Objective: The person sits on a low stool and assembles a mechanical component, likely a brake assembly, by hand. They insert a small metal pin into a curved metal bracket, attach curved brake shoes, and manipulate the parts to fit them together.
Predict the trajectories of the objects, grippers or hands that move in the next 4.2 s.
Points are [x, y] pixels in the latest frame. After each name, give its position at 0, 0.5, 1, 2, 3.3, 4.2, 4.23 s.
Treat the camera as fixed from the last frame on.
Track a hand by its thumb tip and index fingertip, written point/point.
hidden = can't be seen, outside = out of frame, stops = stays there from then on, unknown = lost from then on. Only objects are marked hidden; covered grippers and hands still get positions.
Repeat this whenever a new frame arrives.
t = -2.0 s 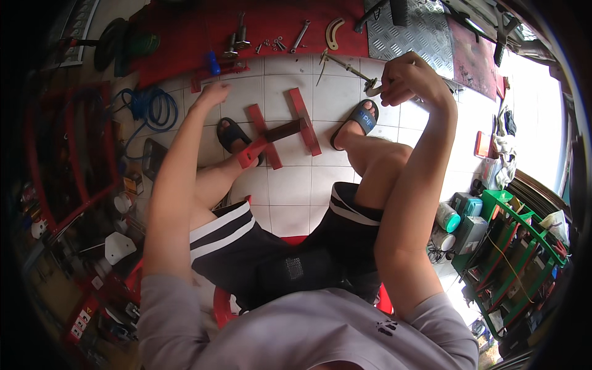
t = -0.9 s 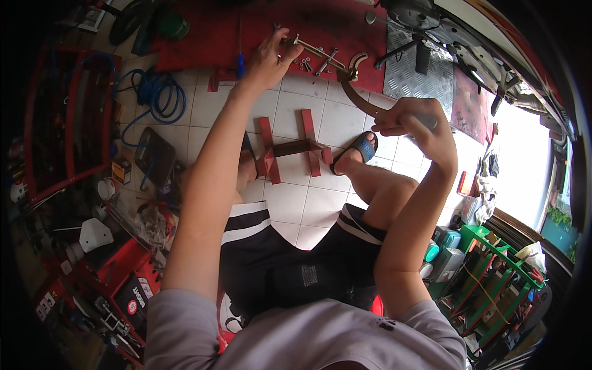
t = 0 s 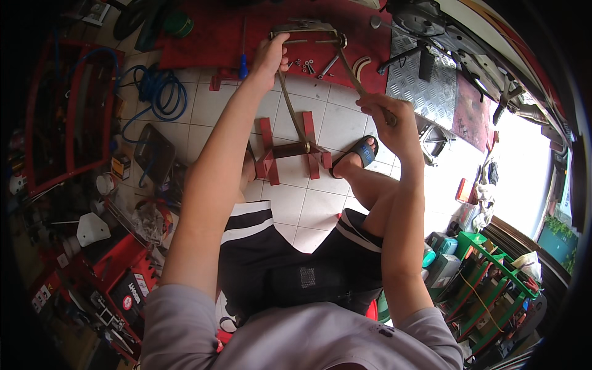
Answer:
U-shaped metal bracket assembly with curved arms: [313, 46] [317, 29] [347, 37] [354, 70] [355, 73] [375, 81] [376, 81]
left hand: [288, 34]/[284, 41] [282, 31]/[285, 32] [309, 43]/[319, 43] [326, 71]/[336, 51] [317, 40]/[330, 72] [347, 78]/[362, 73] [347, 77]/[362, 73]
right hand: [373, 106]/[363, 101] [373, 79]/[355, 82] [392, 67]/[374, 73] [384, 68]/[373, 74] [362, 83]/[370, 91] [396, 91]/[392, 82] [396, 91]/[392, 82]

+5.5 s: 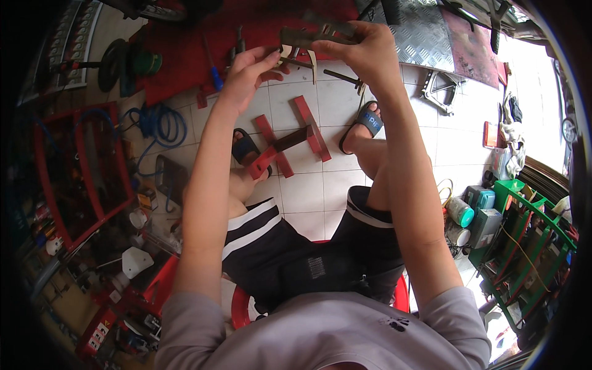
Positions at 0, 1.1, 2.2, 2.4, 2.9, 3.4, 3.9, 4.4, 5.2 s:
U-shaped metal bracket assembly with curved arms: [319, 39] [330, 35] [337, 39] stops
left hand: [275, 50]/[288, 51] [261, 38]/[282, 56] [270, 39]/[292, 69] [268, 38]/[289, 67] [263, 37]/[293, 65] [263, 35]/[291, 65] [260, 35]/[288, 66] [255, 31]/[282, 34] [257, 36]/[281, 38]
right hand: [318, 48]/[331, 37] [335, 39]/[346, 36] [344, 45]/[355, 40] [342, 44]/[353, 38] [343, 43]/[353, 38] [341, 45]/[351, 39] [341, 45]/[351, 39] stops

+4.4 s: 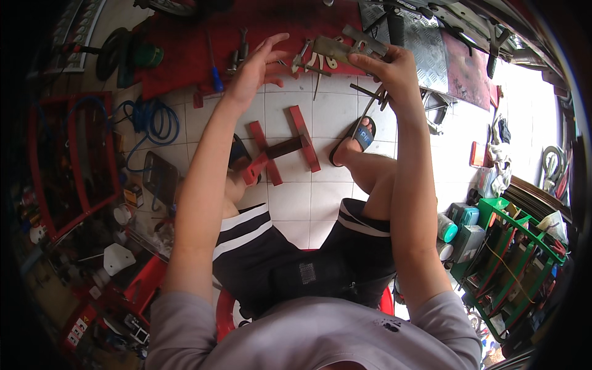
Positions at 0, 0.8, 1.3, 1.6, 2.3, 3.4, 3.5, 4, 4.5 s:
left hand: [268, 37]/[291, 43] [268, 43]/[289, 47] [274, 49]/[288, 54] [274, 48]/[291, 52] [273, 47]/[291, 50] [274, 46]/[291, 51] [277, 49]/[292, 54] [290, 57]/[299, 48] [284, 54]/[293, 53]

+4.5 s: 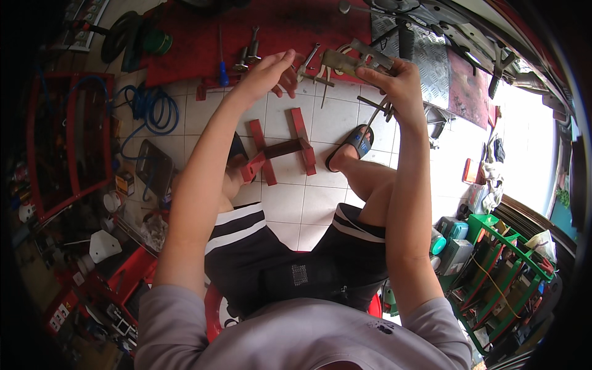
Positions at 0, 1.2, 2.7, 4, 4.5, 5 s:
left hand: [298, 55]/[305, 56] [306, 77]/[317, 50] [310, 89]/[324, 51] [305, 87]/[322, 54] stops

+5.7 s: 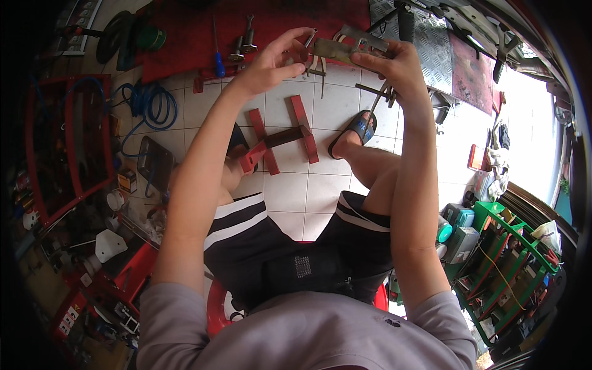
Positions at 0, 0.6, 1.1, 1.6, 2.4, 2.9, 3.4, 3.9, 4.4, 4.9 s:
U-shaped metal bracket assembly with curved arms: [346, 54] [348, 49] [352, 47] [353, 47] [320, 66] [306, 71] [310, 76] [324, 66] [321, 67] [326, 67]
left hand: [304, 65]/[314, 35] [304, 69]/[315, 36] [293, 54]/[306, 36] [292, 46]/[301, 43] [265, 22]/[279, 23] [257, 17]/[273, 17] [266, 21]/[276, 21] [293, 46]/[300, 48] [291, 45]/[297, 48] [295, 44]/[302, 47]
right hand: [354, 59]/[364, 56] [357, 54]/[368, 56] [362, 54]/[371, 55] [361, 53]/[371, 52] [339, 51]/[316, 63] [323, 57]/[302, 66] [315, 59]/[302, 69] [333, 49]/[316, 60] stops

